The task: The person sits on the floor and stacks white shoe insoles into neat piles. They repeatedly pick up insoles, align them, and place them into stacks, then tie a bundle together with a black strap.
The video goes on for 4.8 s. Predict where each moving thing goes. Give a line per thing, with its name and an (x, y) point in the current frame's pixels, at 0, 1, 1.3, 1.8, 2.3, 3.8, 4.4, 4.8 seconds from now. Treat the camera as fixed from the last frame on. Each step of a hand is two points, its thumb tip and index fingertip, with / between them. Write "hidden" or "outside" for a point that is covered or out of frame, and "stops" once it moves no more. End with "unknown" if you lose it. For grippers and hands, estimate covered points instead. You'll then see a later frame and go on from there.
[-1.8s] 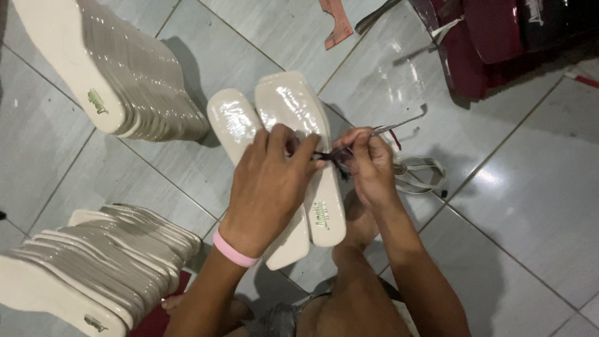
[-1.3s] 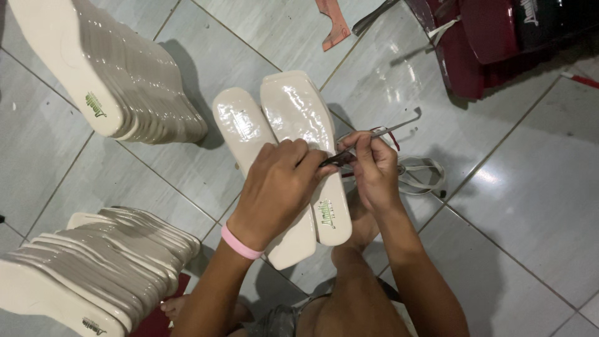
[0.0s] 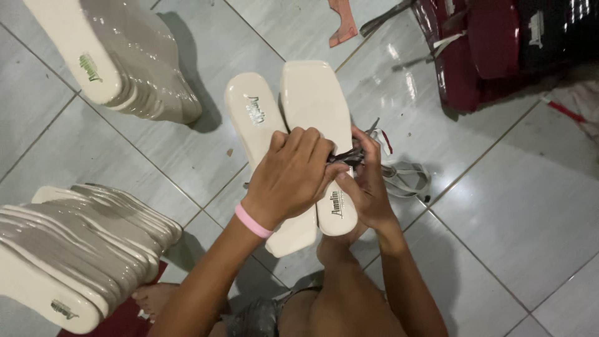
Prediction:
bundle of white insoles: (295, 150) (289, 157) (286, 155) (282, 155) (285, 154) (341, 160) (291, 129) (292, 125)
black strap: (346, 157) (347, 155) (345, 158) (342, 163) (344, 164) (368, 176) (316, 161) (325, 164)
left hand: (345, 169)/(324, 153) (335, 162)/(321, 161) (334, 157)/(321, 158) (335, 154)/(320, 154) (341, 164)/(314, 152) (268, 102)/(241, 127) (279, 143)/(250, 78) (312, 157)/(314, 144)
right hand: (336, 172)/(355, 127) (358, 166)/(355, 149) (356, 165)/(356, 161) (351, 186)/(351, 166) (388, 188)/(378, 182) (401, 181)/(392, 181) (354, 152)/(345, 159) (350, 151)/(343, 161)

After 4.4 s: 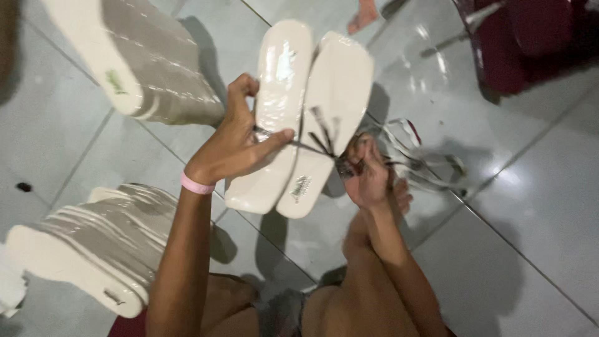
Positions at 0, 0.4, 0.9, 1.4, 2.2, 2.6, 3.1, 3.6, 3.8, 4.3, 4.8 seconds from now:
bundle of white insoles: (301, 122) (301, 118) (286, 113) (296, 115) (282, 115) (278, 118) (277, 119) (273, 117) (274, 116) (268, 114) (277, 121)
left hand: (287, 137)/(256, 73) (320, 149)/(322, 136) (304, 119)/(301, 140) (321, 128)/(322, 142) (313, 127)/(316, 140) (313, 128)/(315, 140) (313, 129)/(314, 144) (311, 130)/(311, 147) (308, 128)/(309, 144) (303, 121)/(305, 143) (323, 142)/(330, 144)
right hand: (372, 142)/(362, 149) (365, 141)/(358, 152) (377, 166)/(371, 179) (351, 146)/(352, 134) (334, 156)/(336, 150) (325, 181)/(331, 159) (351, 175)/(349, 176) (362, 175)/(360, 182) (365, 175)/(358, 181) (358, 172)/(349, 176) (333, 181)/(340, 162)

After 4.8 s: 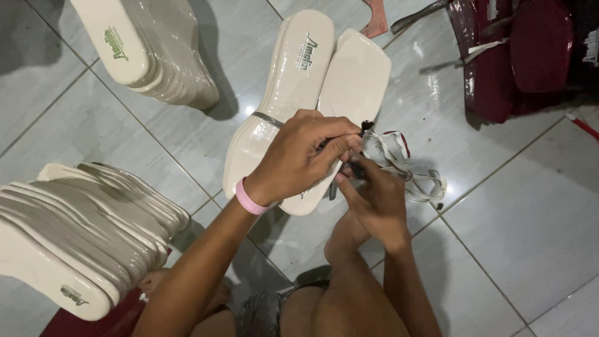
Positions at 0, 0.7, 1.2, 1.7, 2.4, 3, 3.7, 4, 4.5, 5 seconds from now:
black strap: (352, 163) (354, 165) (363, 156) (359, 166) (370, 158) (367, 155) (357, 159) (355, 155) (353, 151) (345, 158)
left hand: (356, 141)/(359, 143) (359, 143)/(366, 140) (345, 155)/(372, 140) (354, 148)/(362, 138) (353, 157)/(360, 156) (356, 155)/(355, 144) (354, 149)/(346, 134) (345, 151)/(352, 149) (343, 140)/(338, 133) (335, 140)/(334, 129)
right hand: (341, 180)/(350, 161) (360, 189)/(359, 181) (372, 160)/(370, 151) (373, 193)/(372, 181) (370, 158)/(371, 150) (371, 159)/(370, 150) (354, 159)/(364, 158) (355, 156)/(367, 159) (354, 160)/(363, 155) (354, 169)/(360, 163)

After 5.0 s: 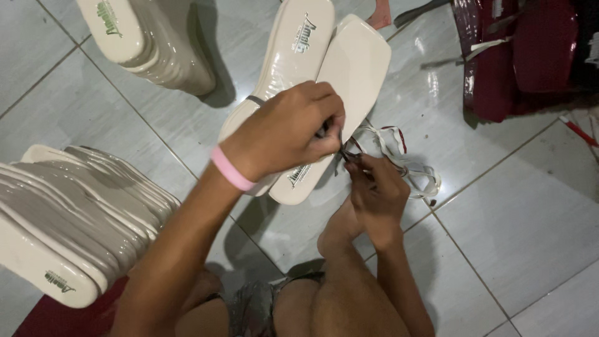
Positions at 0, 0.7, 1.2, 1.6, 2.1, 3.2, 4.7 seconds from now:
bundle of white insoles: (307, 99) (307, 99) (316, 105) (274, 101) (326, 127) (322, 111) outside
black strap: (343, 152) (336, 147) (343, 149) (293, 134) (281, 138) hidden outside
left hand: (335, 132)/(335, 121) (321, 126)/(331, 125) (344, 127)/(330, 60) (263, 92)/(213, 11) (235, 101)/(249, 93) (208, 112)/(233, 84) outside
right hand: (351, 163)/(357, 157) (334, 174)/(338, 178) (352, 162)/(355, 145) (335, 129)/(330, 118) (404, 127)/(383, 112) (374, 129)/(380, 108) outside

